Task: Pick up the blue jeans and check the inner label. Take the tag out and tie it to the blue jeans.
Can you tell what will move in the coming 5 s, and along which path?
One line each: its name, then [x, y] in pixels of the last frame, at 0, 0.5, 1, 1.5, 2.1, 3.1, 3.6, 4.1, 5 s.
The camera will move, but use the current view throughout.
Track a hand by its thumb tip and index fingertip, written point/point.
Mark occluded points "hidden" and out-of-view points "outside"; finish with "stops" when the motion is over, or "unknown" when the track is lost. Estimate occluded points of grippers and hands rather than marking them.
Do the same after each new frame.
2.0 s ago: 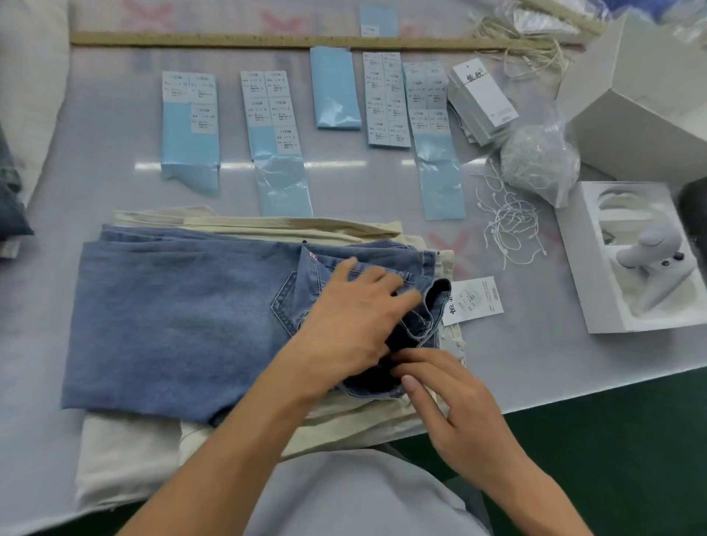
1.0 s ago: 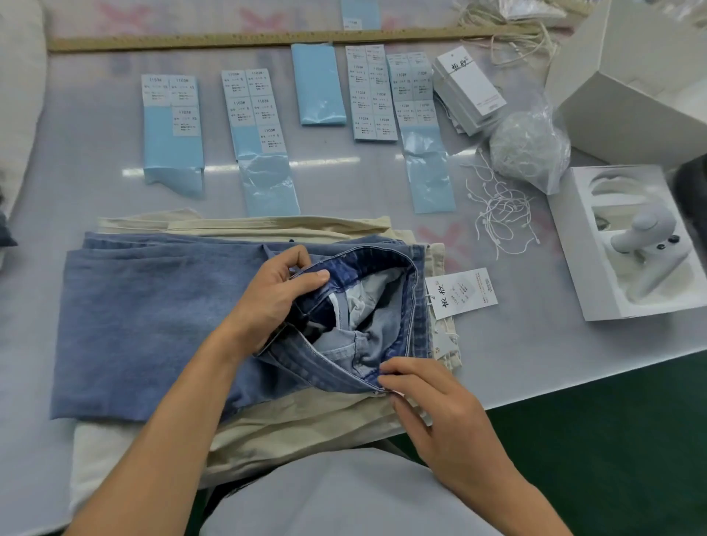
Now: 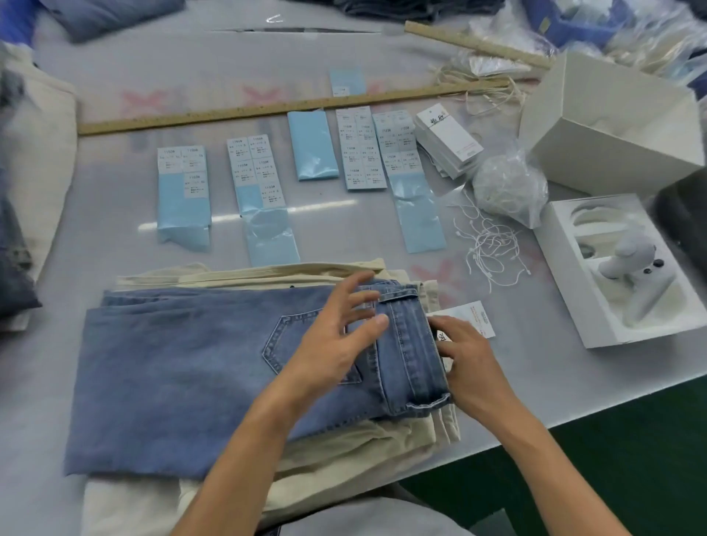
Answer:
folded blue jeans: [254, 370] [258, 370] [363, 288] stops
small white size sticker: [272, 195] [272, 195] [272, 195] [272, 195] [267, 186] [268, 188] [367, 210] [434, 228] [441, 224]
left hand: [388, 319]/[381, 279] [389, 345]/[398, 316] [297, 294]/[296, 288] [247, 200]/[241, 180] [268, 215]/[251, 189] [269, 221]/[253, 192] [269, 210]/[261, 206] [437, 156]/[450, 152] [453, 148]/[459, 148]
right hand: [416, 369]/[413, 349] [414, 346]/[416, 328] [348, 298]/[357, 274] [273, 197]/[266, 187] [275, 204]/[271, 193] [275, 197]/[279, 197] [377, 221]/[373, 221] [438, 245]/[427, 241] [439, 240]/[422, 243]

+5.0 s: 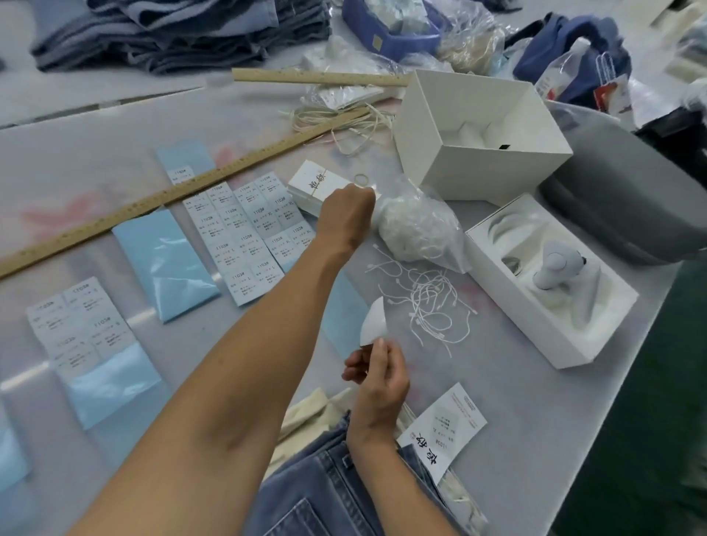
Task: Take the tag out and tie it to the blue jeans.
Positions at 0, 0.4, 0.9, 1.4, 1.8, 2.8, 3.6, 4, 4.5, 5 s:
small white size sticker: [374, 322] [370, 321] [370, 323] [365, 324] [364, 324] [360, 330] [343, 336] [327, 331] [307, 344] [321, 339]
white hang tag with black characters: [323, 183] [322, 183] [356, 199] [336, 189] [352, 152] [245, 111] [294, 327] [303, 324] [307, 343] [307, 345]
left hand: [347, 209]/[353, 206] [363, 200]/[360, 207] [341, 164]/[337, 165] [356, 213]/[350, 220] [352, 160]/[355, 161] [213, 101]/[216, 107] [274, 354]/[280, 349] [288, 348]/[291, 340] [292, 368]/[300, 358] [295, 371]/[302, 362]
right hand: [380, 341]/[361, 353] [379, 342]/[362, 353] [380, 344]/[361, 353] [373, 343]/[358, 358] [372, 343]/[358, 355] [368, 346]/[356, 352] [355, 351]/[353, 345] [340, 359]/[338, 357] [329, 363]/[329, 359] [337, 363]/[335, 360]

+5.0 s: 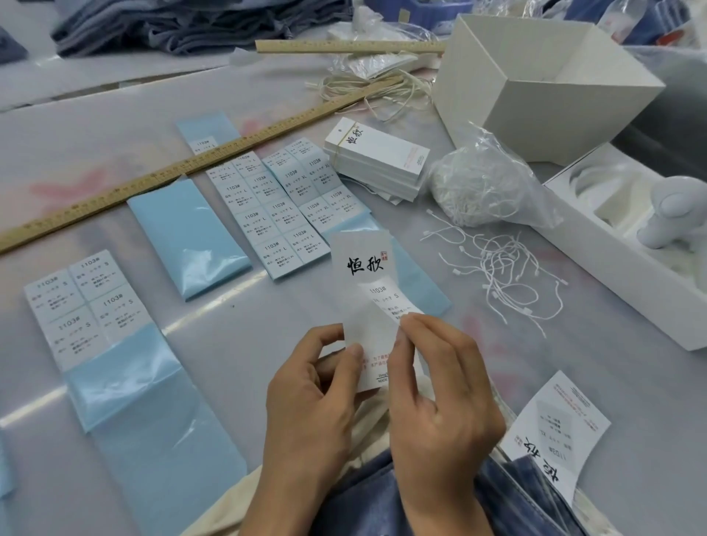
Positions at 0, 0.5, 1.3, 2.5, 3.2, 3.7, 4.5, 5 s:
small white size sticker: [390, 301] [383, 303] [335, 310] [357, 373] [354, 365] [346, 363] [332, 361] [329, 382]
white hang tag with black characters: [371, 309] [371, 305] [331, 312] [356, 369] [354, 361] [344, 359] [328, 354] [331, 373]
left hand: [355, 348]/[364, 334] [364, 345]/[369, 321] [327, 333]/[321, 322] [337, 335]/[349, 347] [316, 328]/[338, 331] [316, 331]/[319, 321] [310, 324]/[313, 325] [316, 328]/[318, 336]
right hand: [416, 330]/[413, 327] [409, 330]/[404, 325] [340, 350]/[331, 334] [376, 328]/[364, 329] [369, 332]/[364, 316] [359, 341]/[361, 322] [336, 356]/[340, 314] [339, 355]/[342, 340]

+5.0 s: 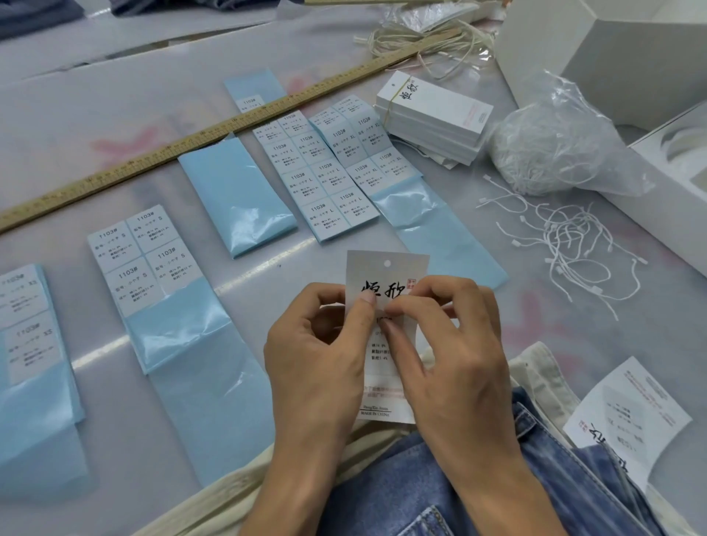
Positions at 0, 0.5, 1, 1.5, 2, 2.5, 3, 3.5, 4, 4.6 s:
small white size sticker: [380, 345] [377, 345] [371, 351] [367, 348] [377, 356] [371, 357] [363, 362] [359, 362] [365, 361] [367, 372]
white hang tag with black characters: [382, 336] [376, 334] [369, 340] [364, 342] [374, 343] [365, 351] [359, 359] [355, 358] [363, 351] [366, 356]
left hand: [369, 289]/[371, 296] [370, 286]/[378, 284] [362, 287]/[369, 288] [346, 284]/[351, 287] [362, 287]/[370, 294] [364, 293]/[364, 279] [350, 294]/[354, 287] [350, 296]/[352, 285] [355, 291]/[368, 285] [351, 295]/[362, 298]
right hand: [390, 319]/[395, 304] [389, 318]/[391, 292] [386, 323]/[384, 304] [386, 323]/[386, 300] [391, 325]/[390, 314] [388, 323]/[387, 304] [382, 323]/[387, 322] [383, 326]/[385, 324] [381, 325]/[381, 319] [378, 331]/[379, 328]

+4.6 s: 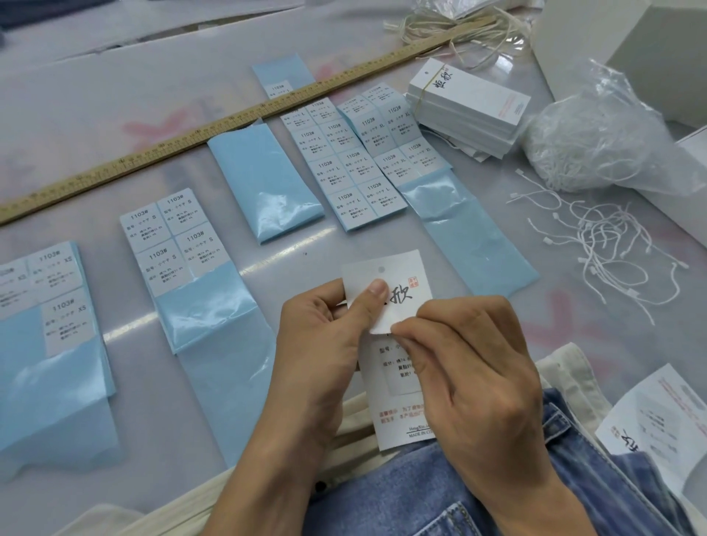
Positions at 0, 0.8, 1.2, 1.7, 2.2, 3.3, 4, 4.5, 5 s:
small white size sticker: [395, 362] [384, 348] [377, 344] [391, 319] [405, 333] [414, 326] [407, 326] [386, 322] [350, 429]
white hang tag with black characters: [394, 347] [385, 350] [372, 339] [388, 297] [414, 302] [423, 305] [406, 318] [384, 311] [342, 425]
left hand: [381, 285]/[392, 288] [376, 288]/[385, 295] [354, 278]/[365, 281] [381, 284]/[380, 252] [389, 270]/[416, 277] [407, 286]/[416, 285] [415, 287]/[413, 280] [392, 260]/[389, 287] [305, 355]/[303, 335]
right hand: [411, 322]/[410, 319] [408, 334]/[405, 330] [399, 339]/[400, 337] [407, 326]/[408, 314] [435, 313]/[427, 301] [442, 300]/[435, 288] [484, 285]/[478, 278] [582, 280]/[586, 283] [566, 325]/[579, 321]

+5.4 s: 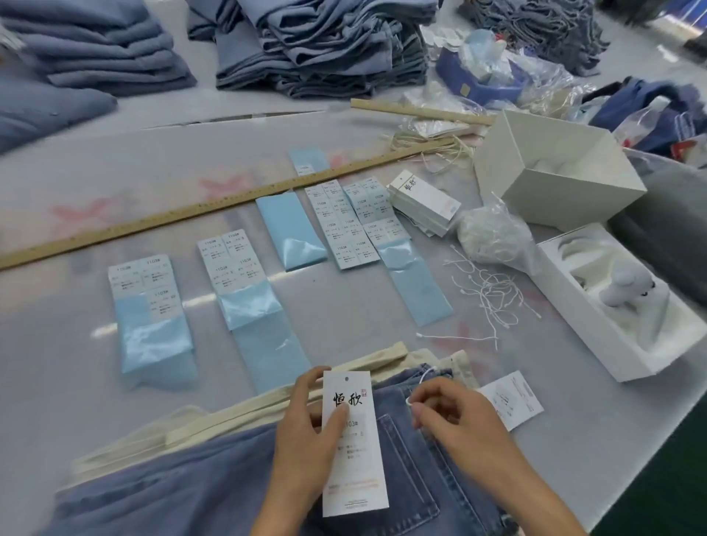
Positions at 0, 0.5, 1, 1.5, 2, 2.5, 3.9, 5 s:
small white size sticker: [353, 442] [347, 452] [350, 440] [352, 442] [348, 455] [350, 460] hidden hidden
white hang tag with black characters: [353, 442] [346, 450] [350, 440] [352, 442] [349, 455] [347, 457] [353, 479] [369, 489]
white tag string: [419, 386] [417, 429] [405, 411] [378, 401] [370, 399] [341, 410] hidden hidden
left hand: [346, 404]/[333, 371] [335, 407]/[337, 396] [335, 390]/[342, 391] [332, 398]/[319, 371] [327, 406]/[314, 395] [328, 404]/[327, 398] [339, 413]/[346, 409] [356, 448]/[360, 454]
right hand: [414, 411]/[411, 410] [423, 460]/[421, 441] [410, 462]/[390, 450] [375, 443]/[373, 432] [368, 410]/[359, 405] [346, 412]/[341, 413] [345, 412]/[345, 425] [424, 429]/[416, 380]

